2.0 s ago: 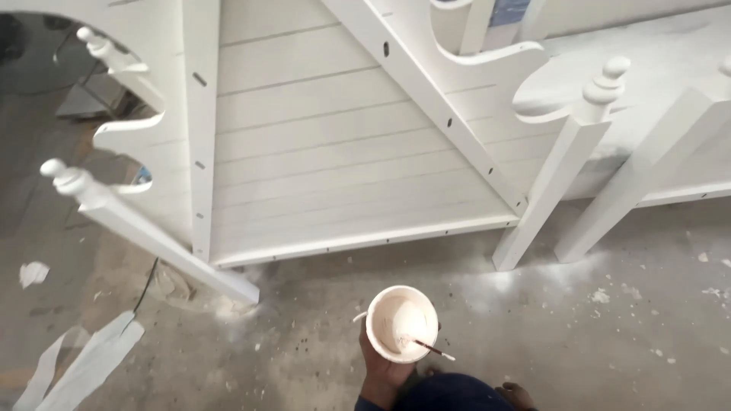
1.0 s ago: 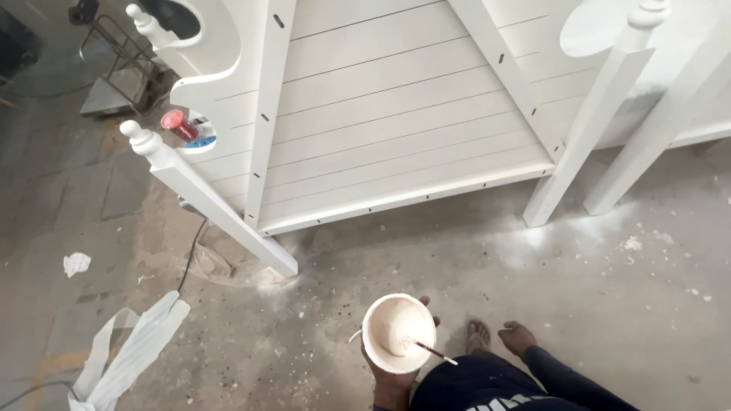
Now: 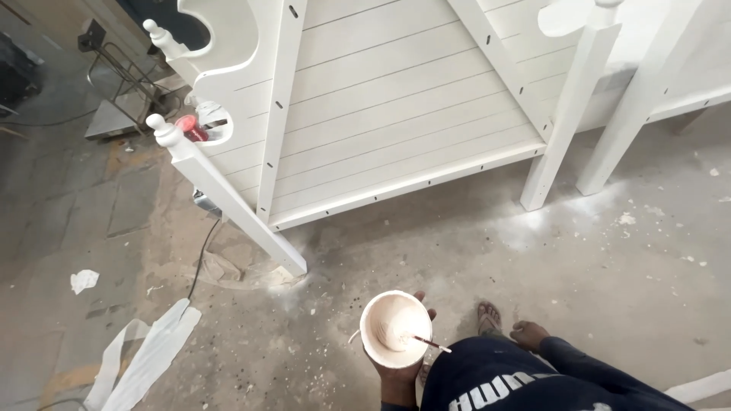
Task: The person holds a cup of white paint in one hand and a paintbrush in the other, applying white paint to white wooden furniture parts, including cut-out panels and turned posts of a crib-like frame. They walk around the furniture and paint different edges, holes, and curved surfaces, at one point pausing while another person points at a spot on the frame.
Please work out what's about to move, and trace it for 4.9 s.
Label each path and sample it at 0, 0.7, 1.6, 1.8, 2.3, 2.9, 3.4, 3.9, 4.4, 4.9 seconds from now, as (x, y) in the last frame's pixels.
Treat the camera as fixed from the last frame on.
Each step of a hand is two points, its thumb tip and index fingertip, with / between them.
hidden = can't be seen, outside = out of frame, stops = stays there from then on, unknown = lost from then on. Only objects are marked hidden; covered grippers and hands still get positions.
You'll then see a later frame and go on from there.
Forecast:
white paint cup: (395, 329) (476, 352) (612, 344) (615, 345) (605, 343) (595, 345) (596, 347) (593, 346) (587, 345) (594, 337)
paint-speckled dark red paintbrush: (428, 342) (513, 365) (652, 369) (655, 370) (643, 369) (633, 367) (634, 372) (630, 371) (624, 366) (632, 359)
left hand: (362, 323)/(394, 294) (438, 346)/(468, 315) (562, 326)/(614, 307) (564, 326)/(619, 310) (556, 324)/(615, 309) (551, 324)/(603, 310) (550, 326)/(603, 312) (547, 326)/(597, 313) (546, 324)/(585, 313) (551, 319)/(592, 304)
right hand: (509, 335)/(512, 330) (543, 364)/(535, 362) (599, 397)/(594, 393) (596, 396)/(588, 392) (605, 390)/(599, 389) (590, 385)/(584, 382) (596, 395)/(591, 391) (594, 389)/(590, 389) (597, 391)/(590, 388) (594, 381)/(590, 382)

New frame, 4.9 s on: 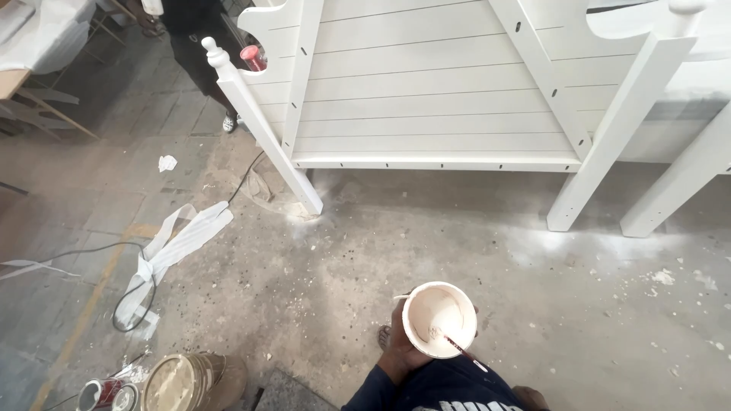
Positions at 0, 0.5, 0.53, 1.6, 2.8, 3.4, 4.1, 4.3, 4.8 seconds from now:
white paint cup: (440, 320) (435, 309) (434, 309) (376, 299) (326, 280) (273, 263) (247, 181) (247, 159) (215, 120)
thin dark red paintbrush with white tip: hidden hidden hidden hidden hidden hidden (356, 159) (292, 86) (214, 90)
paint-speckled dark red paintbrush: (460, 349) (457, 339) (456, 338) (399, 321) (345, 298) (292, 274) (266, 187) (268, 160) (226, 119)
left hand: (412, 291)/(456, 293) (411, 285)/(439, 282) (409, 284)/(438, 281) (343, 279)/(390, 270) (302, 260)/(340, 252) (253, 253)/(285, 240) (223, 182)/(250, 167) (220, 164)/(246, 154) (196, 114)/(222, 108)
right hand: (510, 395)/(507, 394) (512, 381)/(506, 384) (511, 381)/(506, 383) (488, 366)/(492, 368) (462, 353)/(471, 354) (447, 301)/(452, 298) (351, 155)/(351, 166) (285, 87)/(286, 91) (209, 98)/(207, 92)

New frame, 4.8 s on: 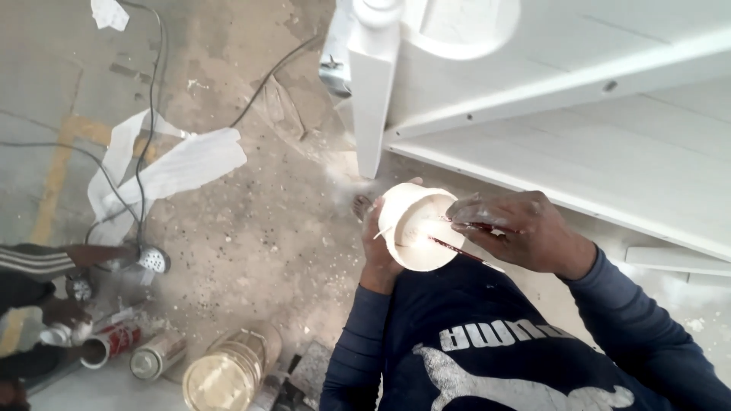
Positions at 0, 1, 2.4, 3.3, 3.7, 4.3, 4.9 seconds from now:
white paint cup: (420, 227) (377, 120) (425, 98) (457, 80) (456, 84) (437, 81) (435, 83)
thin dark red paintbrush with white tip: (484, 227) (441, 103) (514, 93) (544, 71) (635, 22) outside outside
paint-speckled dark red paintbrush: (459, 251) (400, 150) (442, 138) (472, 122) (472, 127) (459, 120) (457, 120)
left hand: (377, 198)/(420, 181) (340, 73)/(384, 77) (403, 42)/(448, 59) (436, 28)/(477, 43) (434, 36)/(473, 45) (413, 39)/(450, 41) (408, 41)/(446, 44)
right hand: (463, 236)/(460, 221) (417, 109)/(420, 98) (512, 92)/(496, 103) (542, 80)/(540, 69) (625, 30)/(628, 22) outside outside

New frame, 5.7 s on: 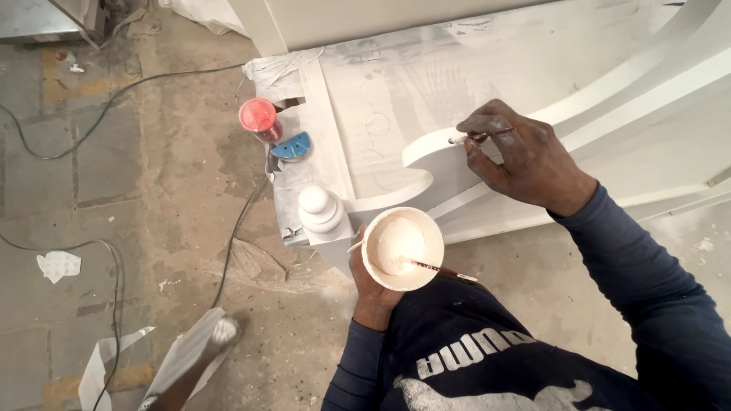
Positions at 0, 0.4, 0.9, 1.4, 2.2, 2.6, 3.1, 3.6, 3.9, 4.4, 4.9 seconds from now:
white paint cup: (402, 249) (402, 249) (403, 248) (400, 248) (397, 247) (397, 247) (398, 247) (396, 250) (395, 257) (370, 293) (304, 368)
thin dark red paintbrush with white tip: (484, 135) (488, 127) (483, 116) (473, 100) (463, 118) (464, 116) (467, 108) (465, 115) (469, 118) (577, 119) (495, 220)
paint-speckled dark red paintbrush: (440, 271) (439, 269) (439, 268) (436, 265) (434, 264) (435, 264) (435, 265) (433, 268) (432, 275) (410, 308) (345, 367)
left hand: (362, 229)/(393, 216) (363, 230)/(393, 216) (363, 230)/(391, 216) (361, 229)/(390, 215) (357, 230)/(384, 215) (357, 228)/(386, 214) (357, 229)/(385, 216) (355, 231)/(383, 218) (355, 240)/(379, 226) (337, 275)/(364, 256) (277, 356)/(291, 319)
right hand: (467, 144)/(468, 120) (467, 138)/(466, 120) (465, 134)/(463, 115) (460, 129)/(450, 98) (456, 138)/(449, 121) (456, 138)/(447, 116) (455, 130)/(449, 105) (455, 135)/(454, 119) (456, 135)/(455, 118) (547, 125)/(545, 109) (494, 218)/(489, 222)

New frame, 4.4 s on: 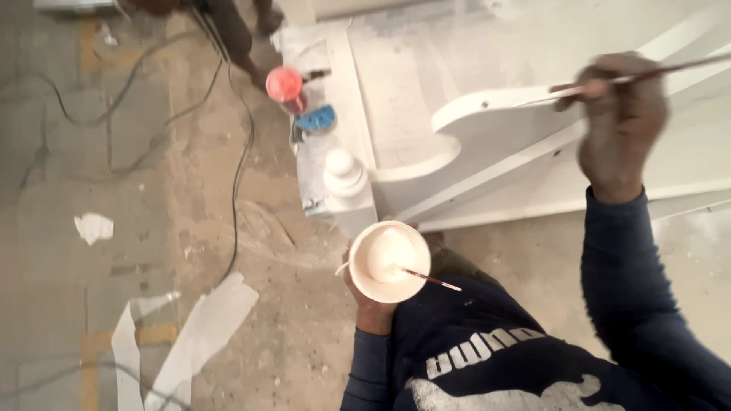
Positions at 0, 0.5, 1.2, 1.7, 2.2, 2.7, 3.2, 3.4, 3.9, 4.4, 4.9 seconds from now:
white paint cup: (389, 261) (321, 329) (449, 399) (587, 403) outside outside outside outside outside outside outside
thin dark red paintbrush with white tip: (623, 80) (522, 194) (619, 251) outside outside outside outside outside outside outside outside
paint-speckled dark red paintbrush: (428, 279) (361, 331) (492, 397) outside outside outside outside outside outside outside outside
left hand: (358, 243)/(384, 225) (296, 317)/(311, 283) outside (572, 394)/(600, 369) outside outside outside outside outside outside outside
right hand: (589, 87)/(588, 70) (521, 192)/(515, 196) (605, 255)/(596, 252) outside outside outside outside outside outside outside outside

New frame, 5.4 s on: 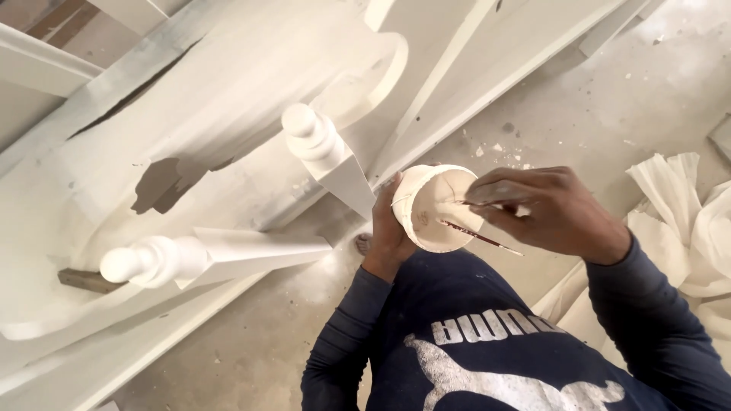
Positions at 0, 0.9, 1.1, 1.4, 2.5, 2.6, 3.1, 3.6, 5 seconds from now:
white paint cup: (439, 208) (424, 127) (418, 115) (404, 111) (380, 121) (380, 123) (377, 124) (376, 123) (373, 119)
thin dark red paintbrush with white tip: (482, 203) (490, 53) (478, 43) (462, 52) outside outside outside outside outside
paint-speckled dark red paintbrush: (476, 236) (473, 148) (471, 131) (456, 126) (428, 134) (428, 134) (425, 133) (423, 132) (421, 127)
left hand: (396, 173)/(435, 166) (367, 104)/(399, 91) (358, 93)/(393, 73) (342, 86)/(382, 63) (326, 99)/(366, 77) (325, 100)/(364, 78) (324, 102)/(363, 81) (321, 102)/(359, 81) (318, 100)/(356, 78)
right hand: (480, 211)/(475, 204) (500, 44)/(492, 62) (491, 31)/(483, 42) (477, 46)/(470, 46) outside outside outside outside outside

